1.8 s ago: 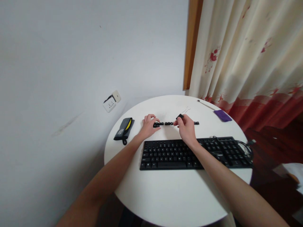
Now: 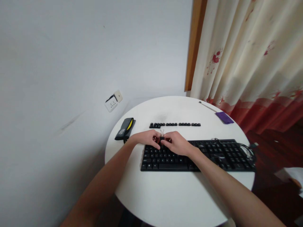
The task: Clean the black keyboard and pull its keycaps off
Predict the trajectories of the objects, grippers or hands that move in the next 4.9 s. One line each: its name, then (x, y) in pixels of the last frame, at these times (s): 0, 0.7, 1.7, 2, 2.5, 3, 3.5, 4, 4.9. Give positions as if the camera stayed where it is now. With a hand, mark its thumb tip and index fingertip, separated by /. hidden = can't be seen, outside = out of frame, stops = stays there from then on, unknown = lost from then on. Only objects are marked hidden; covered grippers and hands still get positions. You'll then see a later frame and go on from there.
wire keycap puller with black grip: (162, 138) (168, 129) (183, 118) (183, 117) (183, 117) (183, 117) (170, 127) (165, 135) (168, 135)
black keycap: hidden (165, 137) (167, 128) (163, 127) (162, 127) hidden hidden hidden (162, 127)
left hand: (160, 150)/(158, 145) (166, 141)/(165, 139) (168, 130)/(169, 128) (164, 130)/(164, 129) (164, 129)/(165, 121) unknown
right hand: (163, 142)/(165, 146) (167, 130)/(169, 135) (181, 119)/(180, 122) (180, 119)/(180, 122) (181, 118)/(179, 122) (181, 118)/(179, 122) (169, 129)/(170, 132) (166, 139)/(168, 142) (168, 138)/(168, 141)

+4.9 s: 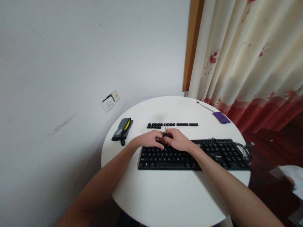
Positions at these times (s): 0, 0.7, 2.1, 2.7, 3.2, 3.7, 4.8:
wire keycap puller with black grip: (165, 135) (173, 123) (181, 118) (182, 118) (181, 118) (175, 122) (170, 134)
black keycap: hidden (169, 132) (164, 128) stops
left hand: (165, 150)/(162, 146) (168, 135)/(169, 132) (165, 132)/(165, 127) (164, 129)/(165, 123) (163, 129)/(165, 122) (163, 129)/(165, 121) (169, 149)/(168, 145)
right hand: (166, 138)/(165, 141) (171, 125)/(171, 127) (179, 119)/(179, 122) (179, 119)/(179, 122) (178, 119)/(178, 122) (173, 124)/(173, 127) (170, 138)/(169, 139)

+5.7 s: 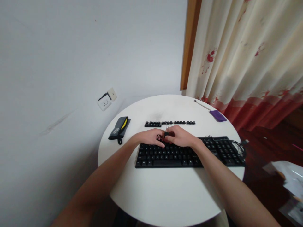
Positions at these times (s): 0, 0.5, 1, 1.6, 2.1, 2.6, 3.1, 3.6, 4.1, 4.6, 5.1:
wire keycap puller with black grip: (167, 134) (169, 125) (174, 120) (181, 116) (181, 116) (180, 116) (170, 125) (170, 131) (169, 134) (168, 133) (169, 127)
black keycap: hidden (166, 135) (167, 128) (164, 126) stops
left hand: (165, 148)/(163, 144) (167, 139)/(165, 137) (168, 131)/(171, 128) (164, 129)/(166, 127) (165, 130)/(166, 123) (164, 128)/(165, 119) (164, 127)/(165, 119) (168, 141)/(168, 141) (170, 146)/(170, 143) (170, 146)/(171, 142) (171, 142)/(170, 140)
right hand: (168, 138)/(166, 141) (168, 128)/(168, 131) (172, 121)/(172, 124) (178, 117)/(177, 121) (178, 117)/(177, 120) (178, 117)/(176, 121) (170, 128)/(171, 132) (171, 136)/(171, 138) (170, 139)/(171, 142) (165, 132)/(169, 138) (168, 125)/(171, 132)

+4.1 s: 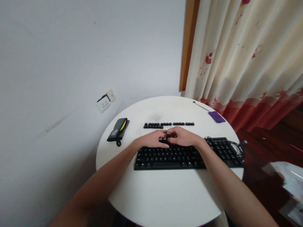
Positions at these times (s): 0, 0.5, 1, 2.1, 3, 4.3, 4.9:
wire keycap puller with black grip: (169, 136) (167, 134) (168, 128) (173, 121) (182, 116) stops
black keycap: hidden hidden (168, 138) (168, 129) (165, 128) stops
left hand: (169, 148)/(169, 145) (169, 147)/(170, 144) (170, 144)/(169, 142) (168, 132)/(170, 129) (166, 131)/(166, 130) (163, 128)/(164, 121) (166, 129)/(166, 117)
right hand: (169, 140)/(170, 143) (164, 133)/(168, 140) (167, 126)/(170, 134) (171, 123)/(170, 130) (179, 118)/(176, 123) stops

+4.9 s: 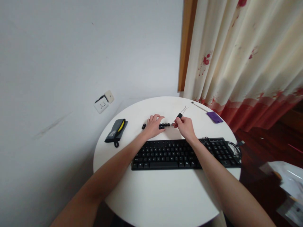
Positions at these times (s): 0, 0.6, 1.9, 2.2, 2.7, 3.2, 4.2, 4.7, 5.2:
wire keycap puller with black grip: (179, 116) (179, 117) (186, 114) (186, 115) (186, 115) (186, 114) (169, 126) (161, 136) (162, 136)
black keyboard: (186, 154) (183, 154) (172, 157) stops
left hand: (165, 129)/(165, 117) (169, 175)/(178, 142) (157, 132)/(160, 135) (156, 132)/(160, 134) (159, 133)/(162, 136) (158, 135)/(164, 135) (159, 141)/(160, 143) (157, 152)/(157, 147) (161, 151)/(158, 148)
right hand: (176, 118)/(174, 123) (176, 119)/(175, 124) (182, 115)/(181, 118) (182, 116)/(181, 119) (183, 116)/(181, 119) (182, 116)/(181, 119) (167, 127)/(167, 130) (159, 140)/(161, 145) (160, 139)/(161, 144)

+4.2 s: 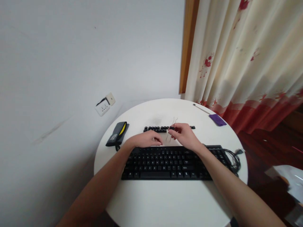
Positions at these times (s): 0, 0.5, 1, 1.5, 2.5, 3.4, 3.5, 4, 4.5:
wire keycap puller with black grip: (172, 129) (164, 140) (165, 140) (171, 130) (176, 126) (190, 116) (190, 116) (190, 116) (188, 117)
black keycap: hidden hidden hidden (167, 139) (171, 136) (171, 133) (170, 134) (169, 130) (169, 130)
left hand: (161, 145)/(163, 147) (160, 157)/(160, 151) (164, 156)/(161, 152) (165, 143)/(165, 142) (171, 138)/(174, 136) (170, 136)/(171, 134) (170, 136)/(171, 132) (169, 133)/(169, 125) (168, 132)/(167, 124)
right hand: (170, 131)/(170, 134) (162, 144)/(163, 149) (163, 143)/(164, 149) (168, 131)/(168, 136) (174, 125)/(174, 130) (188, 115)/(186, 119) (189, 115)/(186, 119) (188, 115)/(185, 120) (186, 116)/(184, 121)

